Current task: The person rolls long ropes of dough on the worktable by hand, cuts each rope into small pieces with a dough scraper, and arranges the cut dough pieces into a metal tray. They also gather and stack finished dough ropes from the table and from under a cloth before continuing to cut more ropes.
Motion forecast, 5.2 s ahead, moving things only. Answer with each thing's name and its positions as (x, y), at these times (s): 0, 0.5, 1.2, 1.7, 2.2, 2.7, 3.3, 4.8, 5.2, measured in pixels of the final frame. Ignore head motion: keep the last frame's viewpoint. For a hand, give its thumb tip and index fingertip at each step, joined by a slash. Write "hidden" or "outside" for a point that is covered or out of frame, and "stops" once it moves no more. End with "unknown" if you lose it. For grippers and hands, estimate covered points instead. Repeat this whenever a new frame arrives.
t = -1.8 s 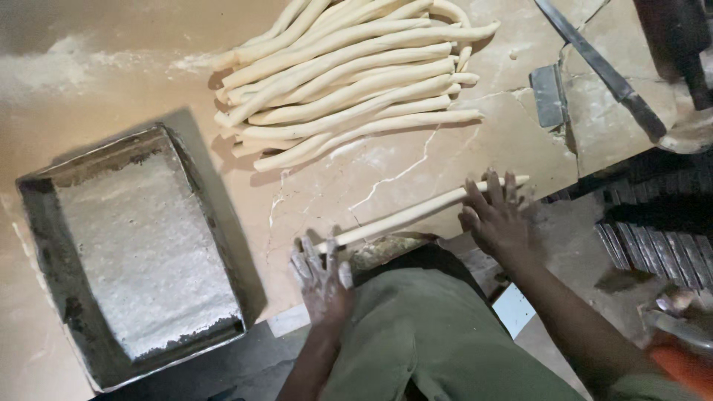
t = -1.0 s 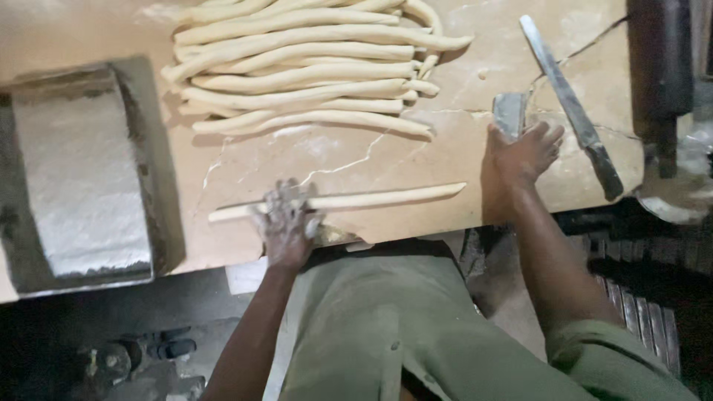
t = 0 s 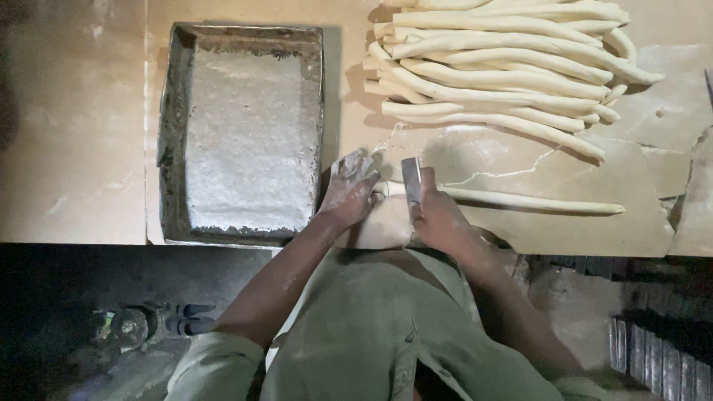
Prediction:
dough rope: (485, 197) (493, 200) (474, 200) (471, 201) (462, 199) (458, 198) (459, 196) (481, 200) (478, 201)
metal dough scraper: (412, 184) (449, 186) (496, 196) (535, 204) (567, 210) (602, 212) (651, 184) (437, 193) (656, 214)
left hand: (380, 199)/(379, 176) (412, 203)/(413, 177) (456, 208)/(456, 183) (489, 212)/(489, 187) (518, 218)/(519, 193) (549, 219)/(550, 198) (545, 228)/(545, 196) (427, 204)/(430, 189) (428, 205)/(429, 186)
right hand: (411, 212)/(420, 173) (442, 215)/(455, 178) (490, 218)/(503, 188) (524, 221)/(536, 196) (552, 229)/(565, 202) (581, 230)/(596, 204) (627, 196)/(643, 178) (432, 218)/(449, 195) (635, 223)/(647, 209)

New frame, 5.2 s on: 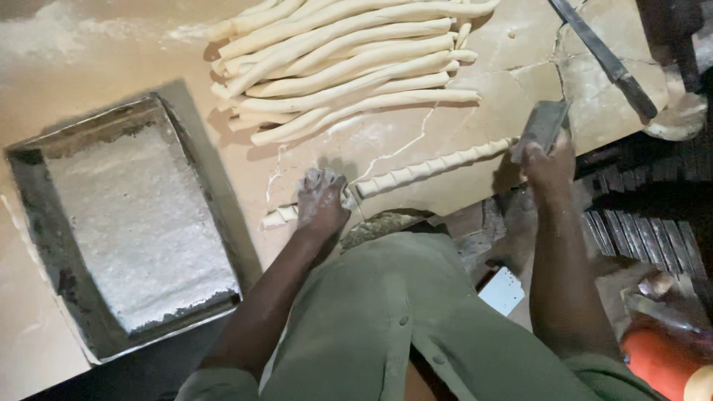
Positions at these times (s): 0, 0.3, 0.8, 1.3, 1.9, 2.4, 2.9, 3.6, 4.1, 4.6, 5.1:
dough rope: (396, 179) (382, 186) (376, 200) (376, 200) (349, 193) (239, 253) (179, 287) (160, 297) stops
metal dough scraper: (541, 130) (546, 138) (513, 138) (525, 134) (539, 129) stops
left hand: (348, 205)/(343, 187) (340, 196)/(331, 187) (451, 118)/(463, 100) (371, 162)/(355, 138) (326, 221)/(306, 192) (229, 277)/(222, 246) (176, 305)/(167, 283) (450, 187)/(456, 155) (250, 227)/(251, 201) (168, 287)/(155, 274) (362, 214)/(363, 188)
right hand: (528, 146)/(534, 127) (544, 135)/(547, 140) (510, 159)/(514, 137) (498, 103)/(501, 95) (382, 210)/(369, 181) (266, 264)/(245, 243) (234, 301)/(198, 269) (493, 165)/(486, 147) (279, 207)/(267, 200) (258, 206)/(253, 197) (448, 118)/(456, 105)

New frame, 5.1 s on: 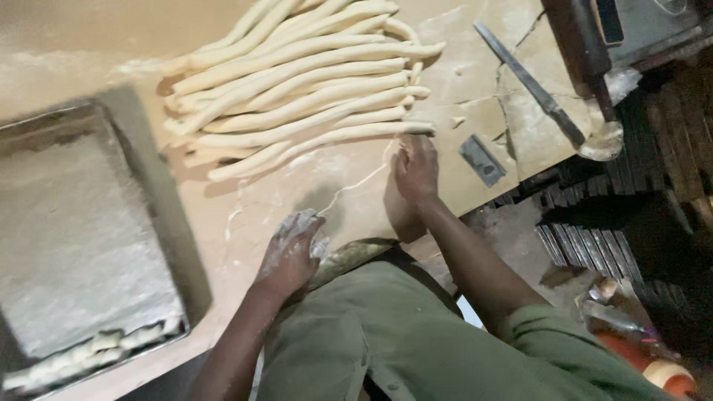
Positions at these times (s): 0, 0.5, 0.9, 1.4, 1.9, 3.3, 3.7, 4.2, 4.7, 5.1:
metal dough scraper: (482, 160) (482, 160) (482, 160) (482, 160) (482, 160) (482, 160) (482, 160) (482, 160) (482, 160) (461, 113)
dough rope: (323, 140) (323, 140) (325, 135) (314, 148) (323, 156) (353, 192) (375, 222) (345, 173) (363, 222) (362, 203)
left hand: (323, 244)/(323, 218) (365, 147)/(353, 123) (299, 171)/(279, 137) (254, 195)/(245, 165) (269, 178)/(254, 153) (309, 211)/(288, 167) (313, 277)/(302, 242) (250, 197)/(215, 170) (352, 260)/(328, 234) (299, 241)/(295, 222)
right hand: (399, 148)/(405, 136) (441, 121)/(437, 111) (360, 130)/(346, 102) (383, 150)/(367, 136) (396, 159)/(386, 143) (336, 165)/(344, 127) (415, 221)/(415, 191) (408, 131)/(421, 91) (460, 127)/(495, 101) (449, 126)/(447, 122)

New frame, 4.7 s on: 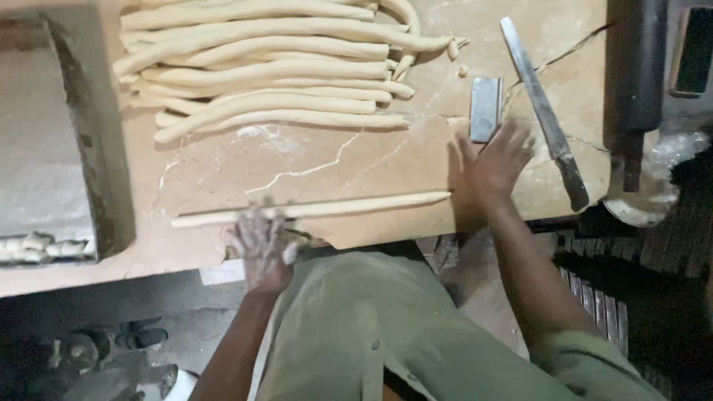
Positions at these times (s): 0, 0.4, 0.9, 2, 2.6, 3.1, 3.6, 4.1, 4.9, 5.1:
metal dough scraper: (485, 109) (441, 128) (211, 198) (288, 195) (344, 191) (383, 185) (415, 186) (452, 184) (465, 177) (465, 177)
dough rope: (314, 209) (321, 189) (308, 193) (313, 193) (315, 192) (309, 191) (305, 192) (306, 191) (306, 201) (306, 201)
small lump of dough scraps: hidden hidden hidden hidden hidden hidden hidden hidden (491, 135) (483, 94)
left hand: (293, 242)/(276, 210) (249, 207)/(251, 186) (209, 211)/(207, 193) (274, 204)/(277, 177) (314, 202)/(317, 178) (348, 199)/(349, 172) (380, 196)/(380, 172) (410, 194)/(412, 168) (448, 111)/(462, 96) (449, 73)/(462, 52)
right hand: (454, 140)/(506, 121) (423, 138)/(424, 133) (227, 224)/(228, 185) (304, 209)/(311, 175) (342, 220)/(346, 176) (377, 205)/(387, 178) (409, 204)/(421, 175) (440, 200)/(459, 165) (488, 139)/(490, 128) (478, 98)/(482, 84)

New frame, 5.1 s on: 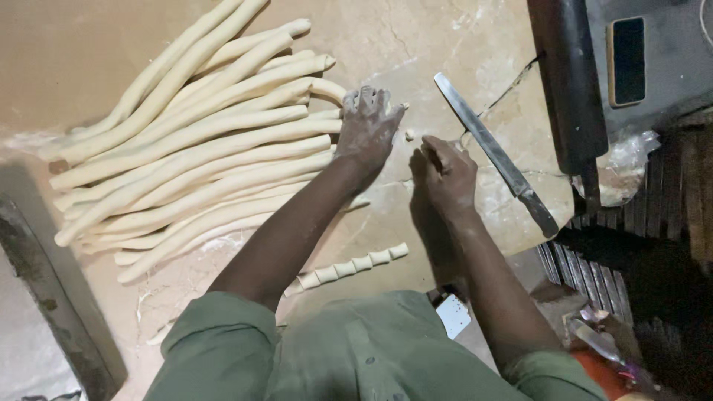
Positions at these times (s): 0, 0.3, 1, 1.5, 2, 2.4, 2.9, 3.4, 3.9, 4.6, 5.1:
dough rope: (292, 286) (292, 286) (292, 286) (292, 286) (292, 286) (292, 286) (292, 286) (292, 286) (292, 286) (196, 293) (44, 374)
small lump of dough scraps: (430, 149) (417, 127) (424, 167) (430, 141) (411, 147) (394, 149) (398, 154) (394, 155) (386, 163) (375, 174) (375, 174)
left hand: (393, 132)/(400, 108) (407, 139)/(396, 105) (414, 177)/(408, 174) (399, 140)/(405, 120) (391, 166)/(398, 153) (385, 164)/(390, 153) (279, 220)/(275, 203) (243, 233)/(238, 219) (125, 296)/(108, 284) (191, 299)/(185, 272) (41, 377)/(17, 355)
right hand: (427, 154)/(427, 140) (422, 130)/(425, 118) (429, 168)/(429, 159) (433, 143)/(434, 132) (416, 151)/(419, 137) (397, 168)/(392, 148) (412, 156)/(411, 125) (403, 169)/(397, 150) (384, 167)/(389, 140) (220, 291)/(214, 270) (123, 343)/(100, 328)

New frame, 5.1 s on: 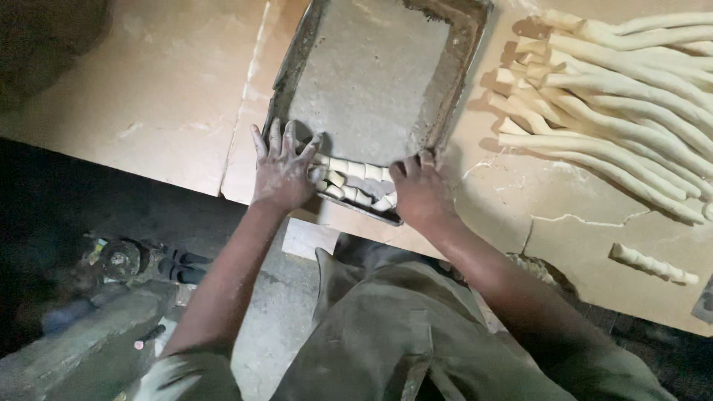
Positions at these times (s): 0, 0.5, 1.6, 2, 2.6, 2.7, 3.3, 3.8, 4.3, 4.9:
dough rope: (351, 168) (329, 165) stops
dough rope: (596, 145) (596, 145) (596, 145) (599, 155) (547, 213) (545, 227) (568, 191) (556, 233) (541, 262) (564, 210)
left hand: (320, 168)/(316, 138) (385, 181)/(385, 145) (374, 217)/(379, 191) (419, 205)/(427, 180) (567, 241)/(578, 210) (553, 274)/(565, 244) (591, 176)/(614, 135) (539, 240)/(553, 205) (481, 279)/(500, 245) (475, 185)/(476, 148)
right hand: (403, 192)/(392, 167) (471, 249)/(474, 224) (417, 173)/(417, 158) (541, 160)/(577, 135) (659, 288)/(700, 271) (649, 284)/(683, 265) (641, 175)/(708, 147) (550, 229)/(586, 202) (574, 292)/(591, 265) (637, 224)/(666, 194)

